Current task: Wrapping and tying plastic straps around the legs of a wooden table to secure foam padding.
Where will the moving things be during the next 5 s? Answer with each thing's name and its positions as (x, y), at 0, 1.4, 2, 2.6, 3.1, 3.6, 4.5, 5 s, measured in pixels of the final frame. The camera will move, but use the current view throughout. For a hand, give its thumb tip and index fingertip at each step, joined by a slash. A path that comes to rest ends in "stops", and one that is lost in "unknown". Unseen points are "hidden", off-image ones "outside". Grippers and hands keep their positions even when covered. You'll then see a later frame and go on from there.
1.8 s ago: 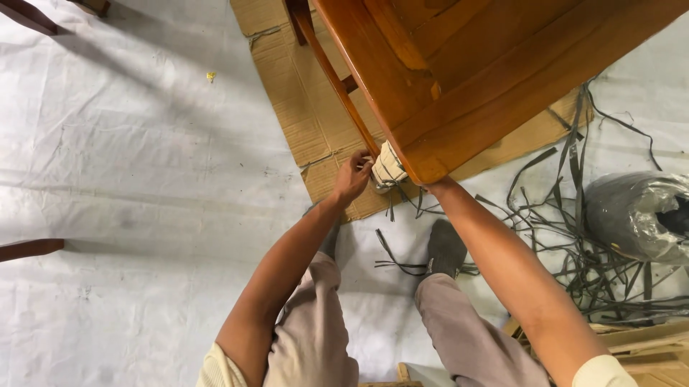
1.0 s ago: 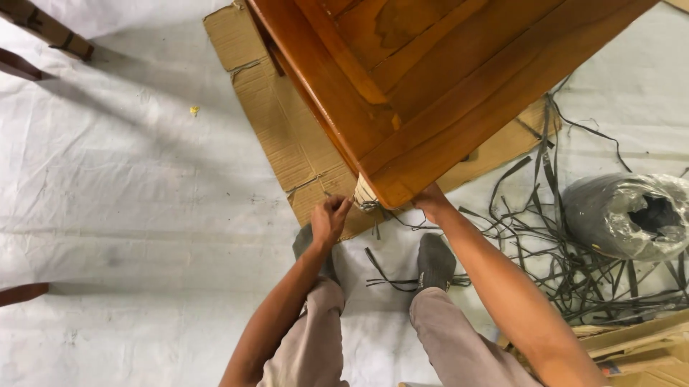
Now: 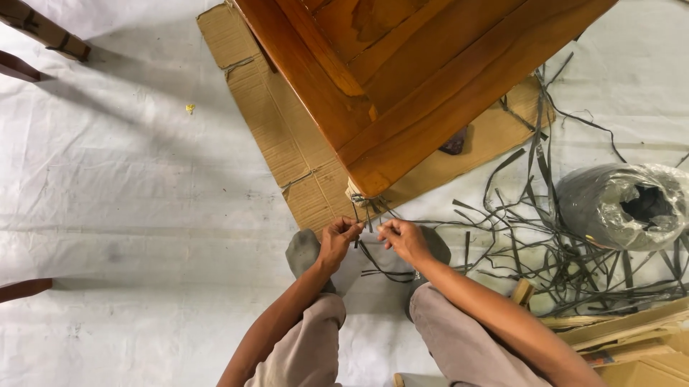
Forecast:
right hand: (380, 228)/(380, 232) (370, 252)/(375, 246) (365, 221)/(367, 210) (371, 216)/(370, 208) (375, 224)/(366, 215) (372, 224)/(372, 219) (372, 215)/(376, 219) (373, 220)/(369, 219)

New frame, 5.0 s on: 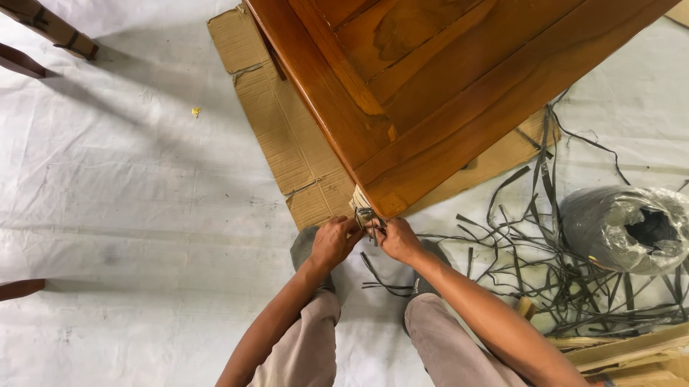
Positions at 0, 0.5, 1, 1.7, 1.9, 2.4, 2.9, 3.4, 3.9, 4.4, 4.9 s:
black plastic strap: (367, 218) (368, 214) (369, 207) stops
left hand: (364, 232)/(356, 232) (355, 221)/(346, 229) (349, 210)/(342, 221) (347, 207)/(340, 219) (347, 218)/(350, 222) (367, 224)/(356, 236) (346, 206)/(354, 208) (360, 209)/(363, 214) stops
right hand: (374, 227)/(369, 226) (380, 220)/(382, 216) (384, 219)/(380, 211) (388, 210)/(385, 206) (386, 221)/(380, 214) (373, 223)/(363, 213) (367, 218)/(365, 213) (368, 220)/(369, 216) (370, 222)/(368, 216) (373, 211)/(377, 208) (375, 217)/(373, 212)

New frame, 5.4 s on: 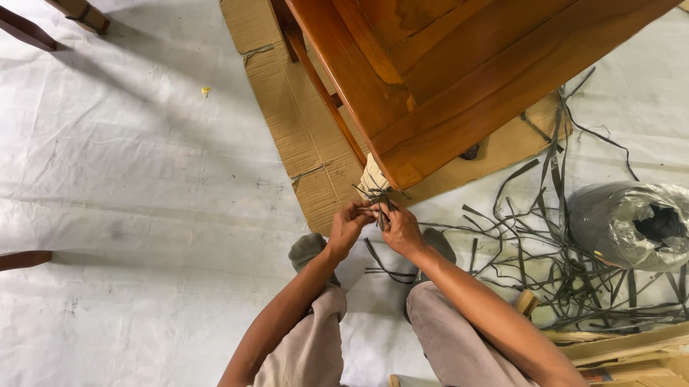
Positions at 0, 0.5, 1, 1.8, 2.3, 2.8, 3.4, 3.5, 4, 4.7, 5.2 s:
wooden chair: (452, 62) (452, 62) (452, 62) (452, 62) (452, 62) outside outside outside outside outside outside
large creased cardboard sheet: (321, 134) (321, 134) (321, 134) (321, 134) (321, 134) (321, 134) (315, 112) (312, 114) (354, 92) (358, 100) (355, 137)
black plastic strap: (377, 200) (376, 198) (375, 197) (375, 195) (462, 132) stops
left hand: (368, 213)/(369, 204) (368, 211)/(367, 208) (359, 202)/(358, 201) (358, 199)/(357, 194) (251, 26)/(263, 10) outside outside outside outside outside (305, 26)/(259, 70)
right hand: (378, 216)/(374, 206) (381, 215)/(376, 206) (385, 207)/(388, 206) (389, 197)/(389, 205) (487, 142)/(503, 87) (469, 91)/(509, 41) (443, 113)/(447, 93) (450, 117)/(455, 86) (518, 36)/(507, 3) outside outside

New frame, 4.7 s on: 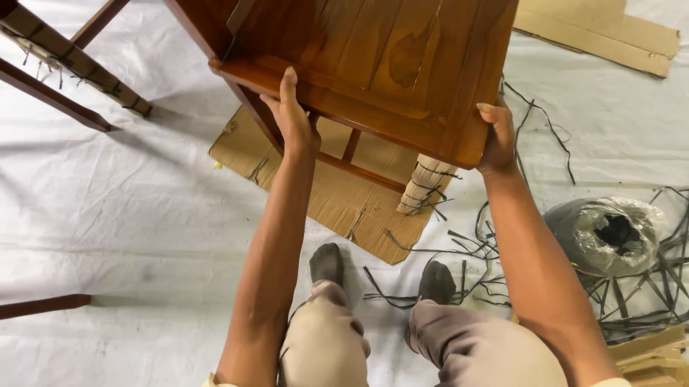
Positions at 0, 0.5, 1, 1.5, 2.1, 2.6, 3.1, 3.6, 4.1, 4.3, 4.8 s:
wooden chair: (366, 65) (330, 81) (334, 71) (331, 104) stops
large creased cardboard sheet: (350, 177) (347, 206) (324, 188) stops
left hand: (291, 72)/(265, 87) (302, 135)/(267, 160) (399, 169)/(389, 177) (483, 268)/(482, 239) (504, 298)/(505, 284) (523, 313)/(531, 294) (529, 314)/(538, 295) (523, 316)/(534, 297) (521, 315)/(529, 296) stops
right hand: (487, 110)/(465, 78) (501, 99)/(473, 85) (515, 75)/(513, 88) (529, 161)/(509, 166) (493, 292)/(493, 288) (534, 333)/(542, 334) (566, 366)/(584, 378) (561, 376)/outside (563, 374)/(582, 383) (527, 349)/(525, 351) (513, 365)/(518, 365)

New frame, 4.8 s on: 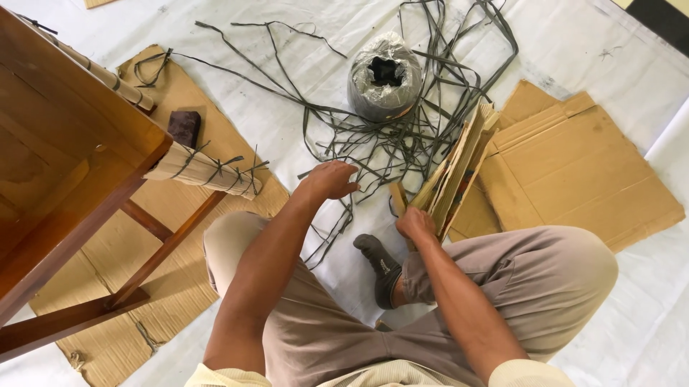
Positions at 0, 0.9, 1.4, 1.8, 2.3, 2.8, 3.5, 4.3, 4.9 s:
folded cardboard strip: (405, 213) (339, 202) (273, 222) (211, 245) (158, 263) (152, 245) (164, 227) (173, 223) (179, 224)
left hand: (357, 189)/(354, 175) (335, 199)/(337, 195) (248, 228)/(251, 222) (204, 257)/(206, 241) (162, 268)/(160, 260) (147, 259)/(147, 251) (145, 242)/(148, 243) (182, 234)/(163, 240) (183, 233)/(161, 236)
right hand: (403, 220)/(408, 217) (338, 201)/(345, 201) (319, 230)/(320, 219) (267, 238)/(270, 220) (213, 246)/(211, 224) (195, 226)/(189, 209) (192, 206)/(177, 203) (196, 214)/(191, 200) (196, 216)/(193, 200)

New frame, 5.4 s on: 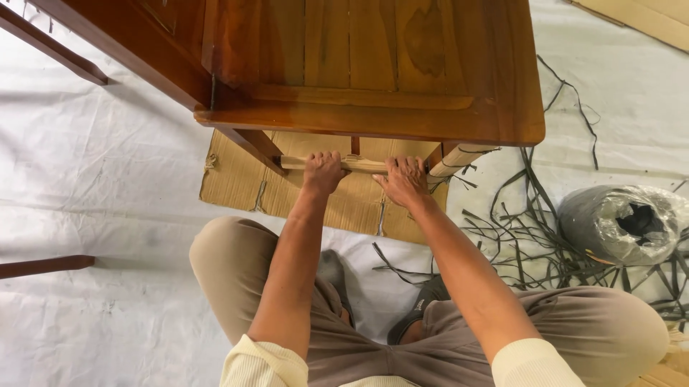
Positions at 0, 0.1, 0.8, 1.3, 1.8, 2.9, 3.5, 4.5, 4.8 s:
folded cardboard strip: (356, 166) (356, 166) (361, 183) (358, 182) (358, 182) (358, 182) (358, 182) (359, 177) (355, 181)
black plastic strap: (439, 235) (439, 235) (439, 235) (439, 235) (439, 235) (413, 224) (408, 210) (423, 204) (417, 208)
left hand: (349, 172)/(333, 163) (348, 174)/(333, 165) (359, 193)/(349, 172) (424, 228)/(431, 208) (403, 259)/(405, 253) (411, 217)/(410, 218) (404, 191)/(400, 192) (412, 190)/(417, 167) (410, 190)/(411, 175)
right hand: (374, 177)/(390, 162) (372, 180)/(390, 165) (397, 227)/(403, 189) (456, 251)/(460, 241) (482, 249)/(485, 239) (418, 235)/(421, 237) (419, 227)/(415, 229) (428, 216)/(423, 217) (418, 200)/(413, 198)

